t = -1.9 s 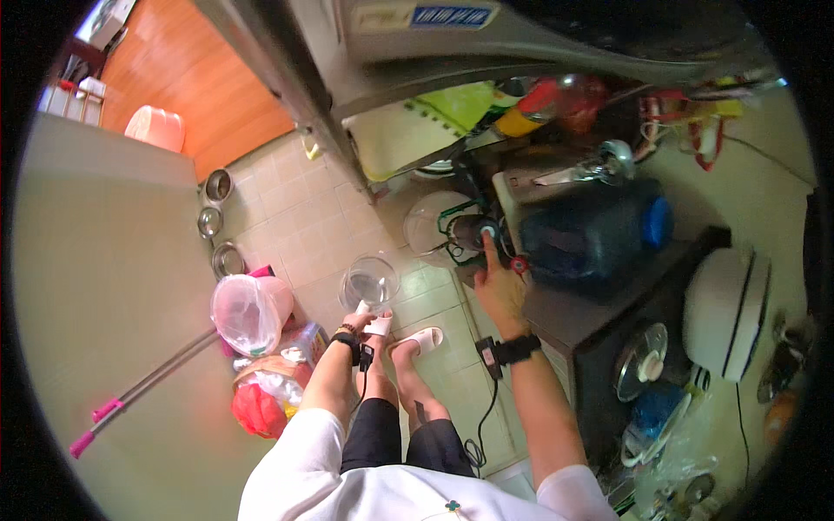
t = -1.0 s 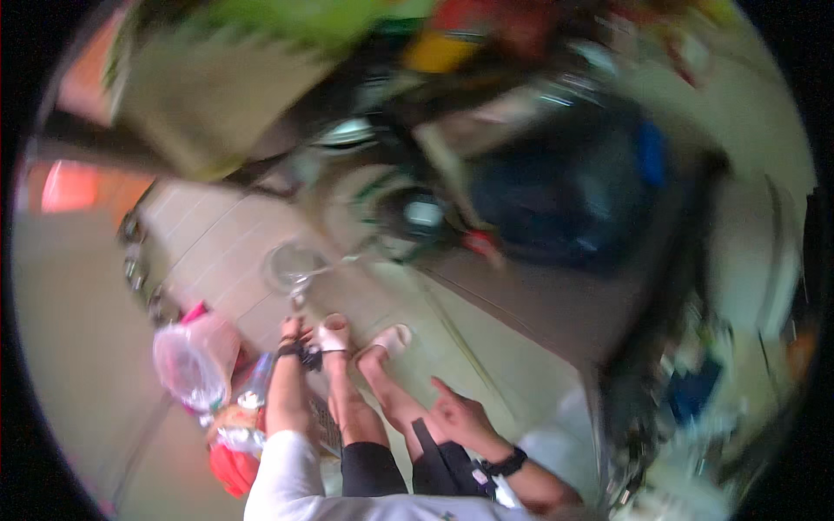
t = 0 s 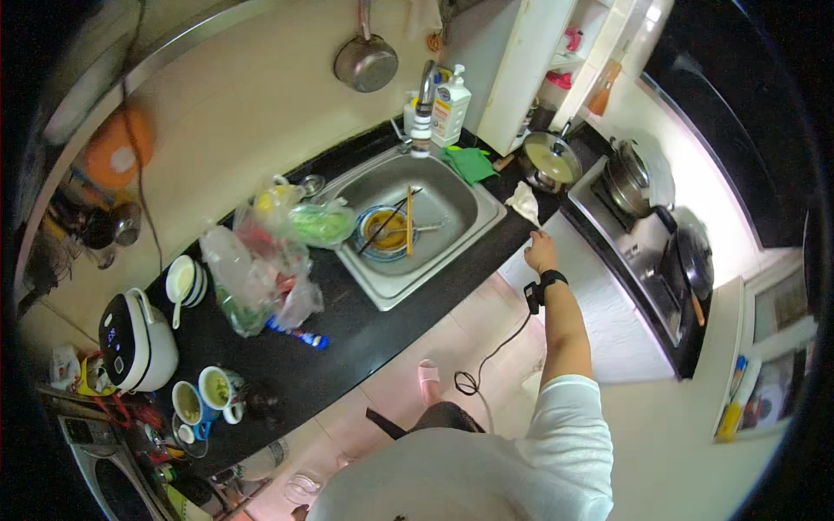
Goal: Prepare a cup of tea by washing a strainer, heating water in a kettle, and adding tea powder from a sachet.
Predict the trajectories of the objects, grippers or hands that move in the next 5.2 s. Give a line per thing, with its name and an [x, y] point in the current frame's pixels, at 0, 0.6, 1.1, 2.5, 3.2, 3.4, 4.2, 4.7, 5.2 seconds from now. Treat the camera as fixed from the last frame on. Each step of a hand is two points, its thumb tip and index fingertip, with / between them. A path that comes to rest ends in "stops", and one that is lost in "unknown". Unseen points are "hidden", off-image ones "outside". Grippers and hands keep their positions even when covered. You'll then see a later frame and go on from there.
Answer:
green cleaning cloth: [470, 163] [470, 163] [470, 168] [238, 427] [259, 423] [272, 391] [245, 439] [276, 405] [276, 389]
small dark glass cup: [259, 404] [259, 404] [259, 404] [258, 402] [274, 391] [292, 383] [281, 380] [280, 378] [299, 371]
small metal spoon: [270, 421] [270, 421] [270, 421] [268, 415] [286, 399] [306, 392] [294, 386] [293, 387] [313, 380]
left hand: [299, 437]/[304, 438] [351, 433]/[347, 431] [380, 490]/[374, 485] [266, 425]/[254, 407] [299, 425]/[280, 407] [314, 394]/[297, 374] [280, 446]/[266, 428] [307, 418]/[306, 403] [316, 410]/[303, 384]
right hand: [528, 252]/[532, 237] [524, 199]/[529, 198] [478, 166]/[470, 168] [290, 411]/[289, 412] [312, 393]/[316, 404] [335, 386]/[338, 395] [315, 379]/[321, 389] [315, 383]/[319, 391] [333, 376]/[336, 384]

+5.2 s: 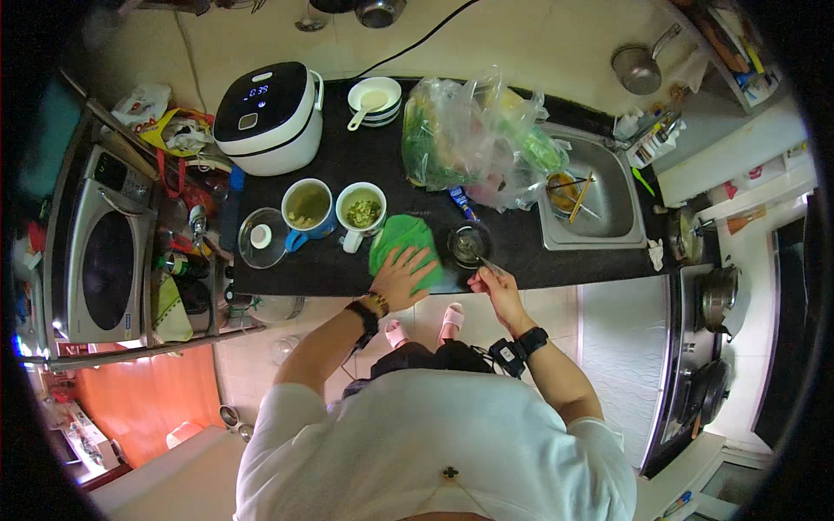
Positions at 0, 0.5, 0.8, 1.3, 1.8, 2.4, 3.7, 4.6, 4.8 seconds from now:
green cleaning cloth: [404, 247] [339, 285] [428, 324] [551, 247] [535, 229] [546, 235] stops
blue powder sachet: [464, 206] [464, 206] [464, 206] [474, 223] [491, 243] [521, 272] [487, 343] [321, 357] [269, 375]
small dark glass cup: [469, 245] [420, 238] stops
small metal spoon: [483, 260] [432, 252] stops
left hand: [423, 290]/[433, 260] [346, 308]/[359, 292] [419, 322]/[434, 308] [481, 235]/[456, 222] [483, 263]/[475, 269] [477, 308]/[475, 290] [470, 298]/[466, 299] [312, 317]/[327, 315] [263, 339]/[269, 336]
right hand: [482, 269]/[476, 278] [433, 257]/[428, 266] [443, 263]/[440, 262] [564, 260]/[569, 241] [535, 259]/[531, 239] [525, 238]/[520, 242] [483, 308]/[489, 308] [324, 229]/[316, 217] [271, 71]/[273, 72]

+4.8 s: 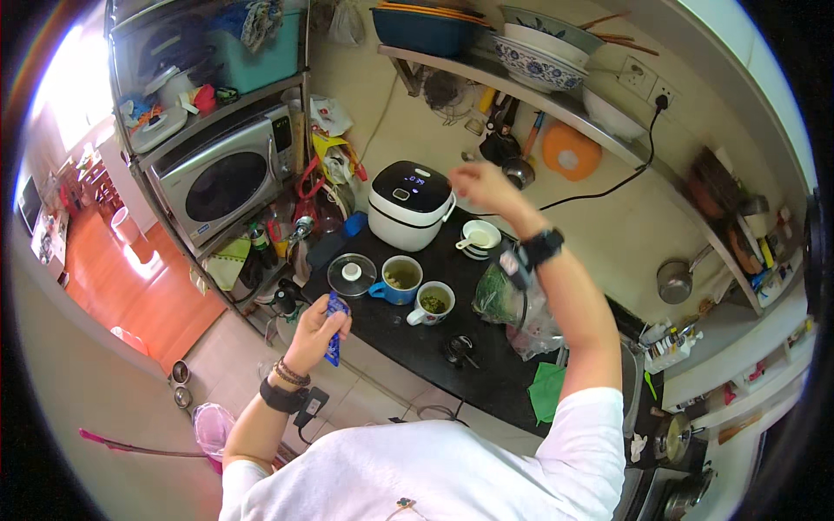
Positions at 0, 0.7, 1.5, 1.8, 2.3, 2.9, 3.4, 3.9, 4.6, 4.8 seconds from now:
blue powder sachet: [335, 328] [281, 317] [254, 355] [240, 407] [215, 451] [182, 443] [171, 453] [178, 440] [201, 445] [201, 449]
black-handled scissors: hidden [511, 130] [325, 246] [226, 363] [211, 417] [207, 418] [189, 421] [194, 414] [213, 421] [213, 425]
left hand: [344, 310]/[346, 314] [290, 313]/[290, 315] [267, 362]/[257, 352] [254, 412]/[243, 401] [213, 441]/[225, 438] [189, 436]/[195, 429] [169, 445]/[179, 445] [176, 434]/[185, 432] [200, 439]/[208, 438] [201, 442]/[209, 441]
right hand: [457, 178]/[453, 179] [515, 153]/[516, 155] [315, 272]/[323, 269] [236, 392]/[246, 391] [222, 437]/[228, 438] [223, 428]/[228, 418] [198, 425]/[205, 425] [196, 417]/[204, 413] [215, 423]/[223, 412] [216, 425]/[222, 416]

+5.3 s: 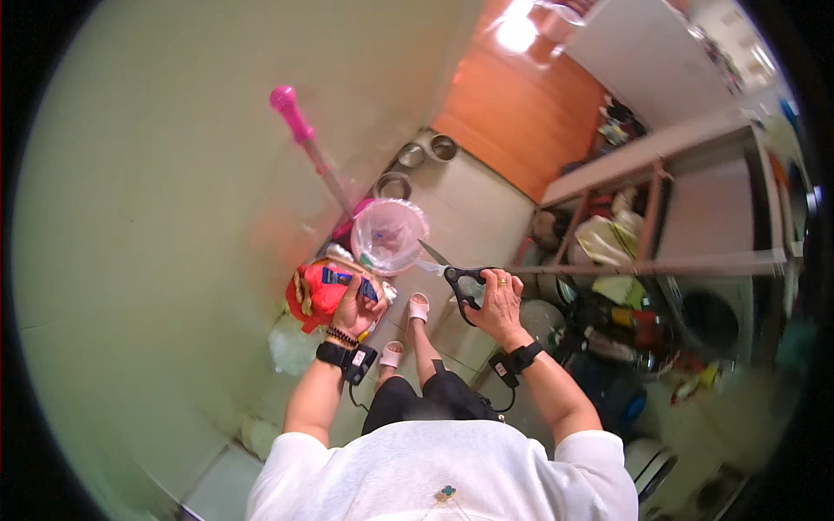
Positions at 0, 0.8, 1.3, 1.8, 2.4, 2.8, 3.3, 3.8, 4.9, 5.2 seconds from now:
blue powder sachet: [349, 283] [552, 379] [574, 423] [591, 430] [593, 442] [589, 441] [579, 433] [569, 465] outside outside
black-handled scissors: [456, 276] outside [679, 517] outside outside hidden hidden hidden hidden hidden
left hand: [355, 275]/[365, 289] [559, 374]/[555, 389] [579, 417]/[576, 427] [597, 423]/[589, 434] [597, 437]/[590, 447] [593, 436]/[587, 448] [582, 431]/[576, 443] [570, 466]/[559, 473] outside outside
right hand: [471, 300]/[486, 272] outside outside outside outside outside outside outside outside outside

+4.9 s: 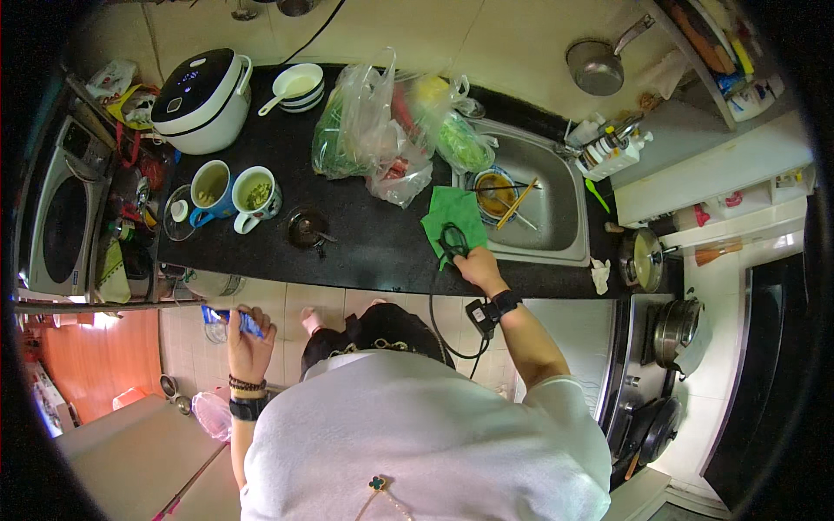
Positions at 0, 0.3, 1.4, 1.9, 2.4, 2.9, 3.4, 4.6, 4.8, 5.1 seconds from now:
blue powder sachet: [232, 319] [256, 258] [290, 257] [285, 251] [271, 238] [282, 236] [289, 228] stops
left hand: [233, 312]/[247, 316] [256, 244]/[271, 262] [294, 260]/[291, 248] [303, 282]/[307, 253] [281, 259]/[278, 251] [275, 256]/[266, 240] [283, 245]/[266, 239] [280, 233]/[268, 230] stops
right hand: [455, 255]/[467, 265] [498, 340]/[513, 326] [302, 273]/[312, 256] [298, 281]/[303, 274] [328, 237]/[336, 229] [332, 231]/[327, 226] [333, 230]/[328, 224] [330, 240]/[324, 233] [325, 238]/[320, 232] [334, 236]/[330, 230]

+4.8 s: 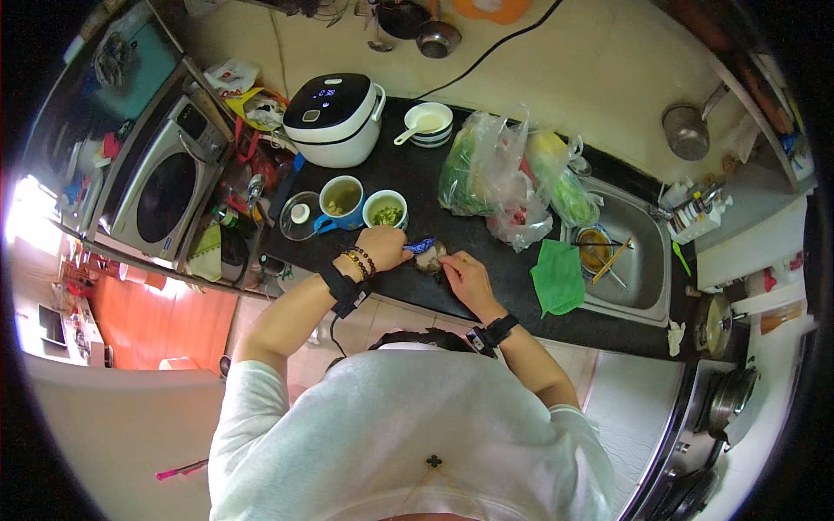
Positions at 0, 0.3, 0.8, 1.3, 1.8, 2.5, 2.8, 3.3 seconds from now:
blue powder sachet: [418, 245] [419, 247] [424, 246] [417, 238] [419, 231] [417, 238] [410, 231] [405, 230]
left hand: [411, 254]/[396, 250] [411, 256]/[394, 251] [414, 257]/[400, 251] [409, 243]/[402, 221] [422, 224]/[405, 240] [410, 225]/[396, 219] [402, 219]/[389, 215] [395, 217]/[383, 216]
right hand: [447, 266]/[444, 260] [455, 266]/[452, 260] [449, 241]/[444, 231] [446, 249]/[444, 244] [446, 249]/[445, 244] [452, 251]/[454, 231] [459, 255]/[463, 253] [453, 255]/[452, 250]

